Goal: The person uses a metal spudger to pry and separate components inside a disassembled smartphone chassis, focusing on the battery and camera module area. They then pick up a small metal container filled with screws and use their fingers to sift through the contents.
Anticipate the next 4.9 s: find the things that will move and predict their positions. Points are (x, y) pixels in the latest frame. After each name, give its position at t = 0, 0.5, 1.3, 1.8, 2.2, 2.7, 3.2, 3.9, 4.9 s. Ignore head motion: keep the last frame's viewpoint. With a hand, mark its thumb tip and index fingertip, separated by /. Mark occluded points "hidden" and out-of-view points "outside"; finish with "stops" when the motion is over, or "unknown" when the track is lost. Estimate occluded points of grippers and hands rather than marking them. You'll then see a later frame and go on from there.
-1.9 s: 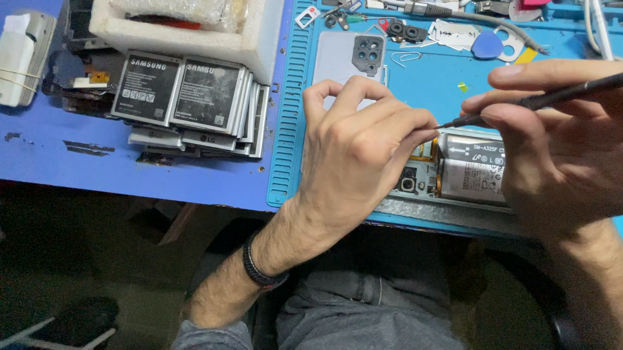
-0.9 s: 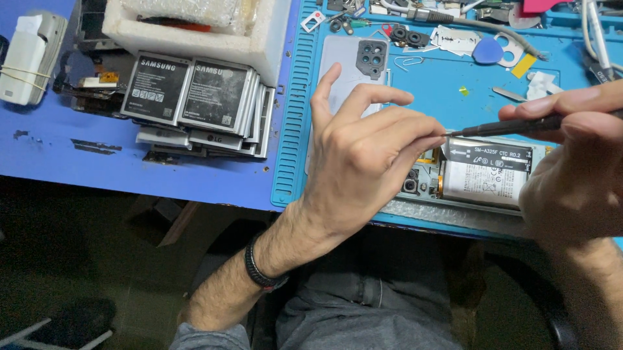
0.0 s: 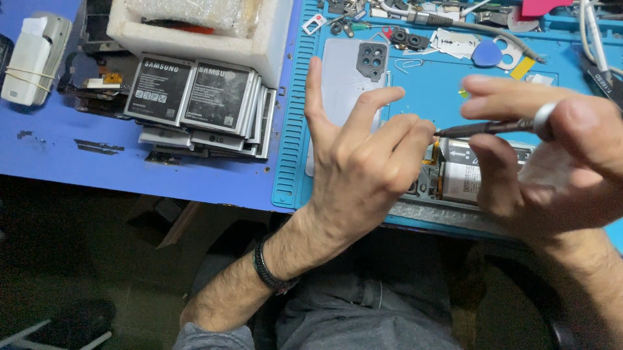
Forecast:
dark precision screwdriver with silver cap: (498, 127) (502, 115) (546, 96) (529, 107) (492, 104) (531, 95) (466, 151) (463, 146) (457, 147)
left hand: (418, 114)/(418, 132) (430, 123)/(418, 139) (457, 189)/(431, 145) (496, 251)/(465, 162) (499, 249)/(464, 169) (496, 239)/(468, 171) (492, 238)/(467, 181) stops
right hand: (486, 139)/(582, 111) (459, 120)/(572, 86) (527, 80)/(508, 99) (493, 93)/(500, 106) (451, 109)/(533, 59) (510, 93)/(519, 104) (444, 135)/(429, 131) (451, 148)/(441, 130) (447, 141)/(444, 128)

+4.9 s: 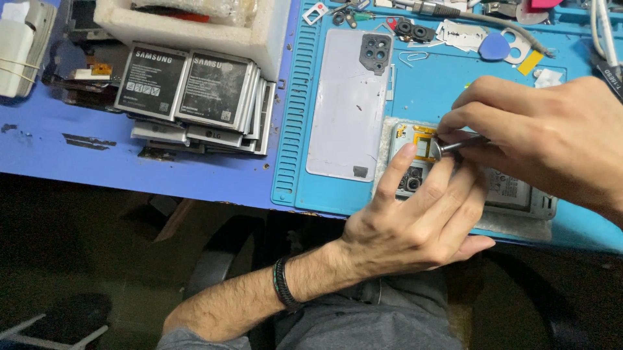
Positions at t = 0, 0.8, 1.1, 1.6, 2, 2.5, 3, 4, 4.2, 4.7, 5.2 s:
dark precision screwdriver with silver cap: (464, 144) (534, 111) (562, 97) (547, 91) (550, 90) (552, 89) (547, 90) (548, 93) stops
left hand: (498, 240)/(478, 177) (497, 245)/(481, 177) (501, 238)/(482, 173) (511, 226)/(485, 169) (494, 200)/(448, 133) (497, 193)/(451, 136) (490, 194)/(456, 143) (479, 188)/(455, 141) (475, 184)/(458, 144) (474, 179)/(450, 137) (475, 184)/(449, 134)
right hand: (453, 137)/(451, 124) (600, 78)/(564, 49) (622, 79)/(563, 66) (551, 64)/(594, 40) (548, 68)/(616, 30) (551, 68)/outside (544, 67)/outside (539, 78)/outside (542, 79)/outside (540, 80)/outside (545, 78)/outside

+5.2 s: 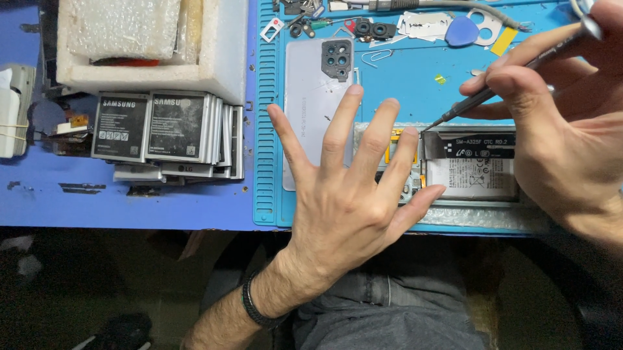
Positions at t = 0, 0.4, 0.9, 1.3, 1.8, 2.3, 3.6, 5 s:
left hand: (446, 183)/(409, 135) (452, 186)/(409, 134) (441, 181)/(408, 138) (441, 181)/(409, 138) (443, 180)/(408, 138) (439, 182)/(410, 137) (430, 180)/(404, 154) (446, 212)/(403, 141)
right hand: (502, 62)/(577, 4) (503, 63)/(575, 5) (503, 65)/(583, 2) (503, 66)/(580, 4) (513, 60)/(570, 5) (501, 62)/outside (507, 56)/(504, 71) (524, 54)/(516, 31)

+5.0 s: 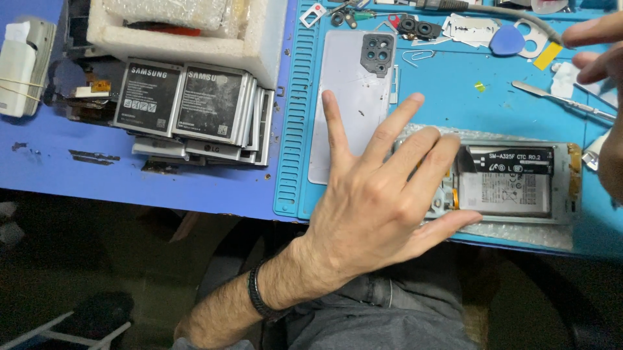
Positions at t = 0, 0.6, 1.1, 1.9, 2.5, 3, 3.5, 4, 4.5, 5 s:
dark precision screwdriver with silver cap: hidden (509, 131) (510, 124) (508, 158) (529, 127) (549, 98) (526, 100) stops
left hand: (484, 217)/(449, 141) (475, 237)/(450, 110) (475, 231)/(445, 119) (469, 231)/(444, 113) (469, 231)/(447, 137) (466, 228)/(463, 167) (466, 223)/(460, 161) stops
right hand: (572, 68)/(564, 44) (489, 118)/(458, 123) (474, 129)/(468, 124) (478, 145)/(462, 144) (534, 115)/(528, 63) (581, 66)/(545, 59) (544, 68)/(528, 86) stops

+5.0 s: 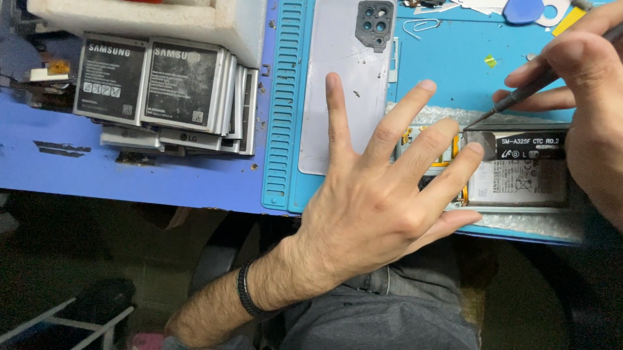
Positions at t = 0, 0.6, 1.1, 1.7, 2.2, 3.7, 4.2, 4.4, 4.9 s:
dark precision screwdriver with silver cap: (547, 77) (549, 78) (548, 78) (547, 119) (552, 92) (566, 84) (566, 90) (567, 87) (548, 95)
left hand: (474, 213)/(472, 149) (474, 214)/(473, 150) (473, 213)/(471, 152) (476, 218)/(477, 156) (476, 219)/(489, 148) stops
right hand: (569, 37)/(547, 55) (577, 33)/(552, 57) (562, 39)/(547, 56) (556, 131)/(566, 85) (526, 95)/outside (539, 94)/outside (499, 102)/outside (505, 102)/outside (511, 110)/outside

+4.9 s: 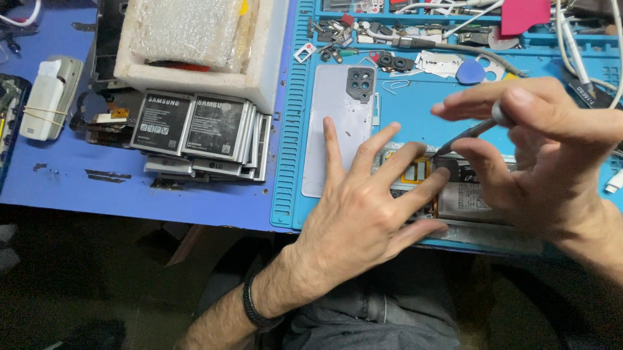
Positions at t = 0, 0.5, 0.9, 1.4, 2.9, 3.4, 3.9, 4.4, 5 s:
dark precision screwdriver with silver cap: (472, 132) (476, 131) (497, 120) (535, 110) (524, 153) (488, 163) (485, 168) (482, 167) (502, 205)
left hand: (447, 230)/(444, 174) (446, 230)/(441, 177) (444, 227)/(439, 171) (316, 130)/(330, 138) (358, 153)/(390, 163) (409, 183)/(397, 183) (415, 190)/(401, 185) (415, 192)/(400, 188) (436, 213)/(415, 211)
right hand: (456, 144)/(530, 96) (445, 139)/(525, 83) (463, 117)/(559, 66) (507, 92)/(509, 105) (563, 134)/(541, 124) (495, 148)/(488, 143) (478, 150)/(480, 143) (475, 167)/(471, 145) (505, 203)/(497, 199)

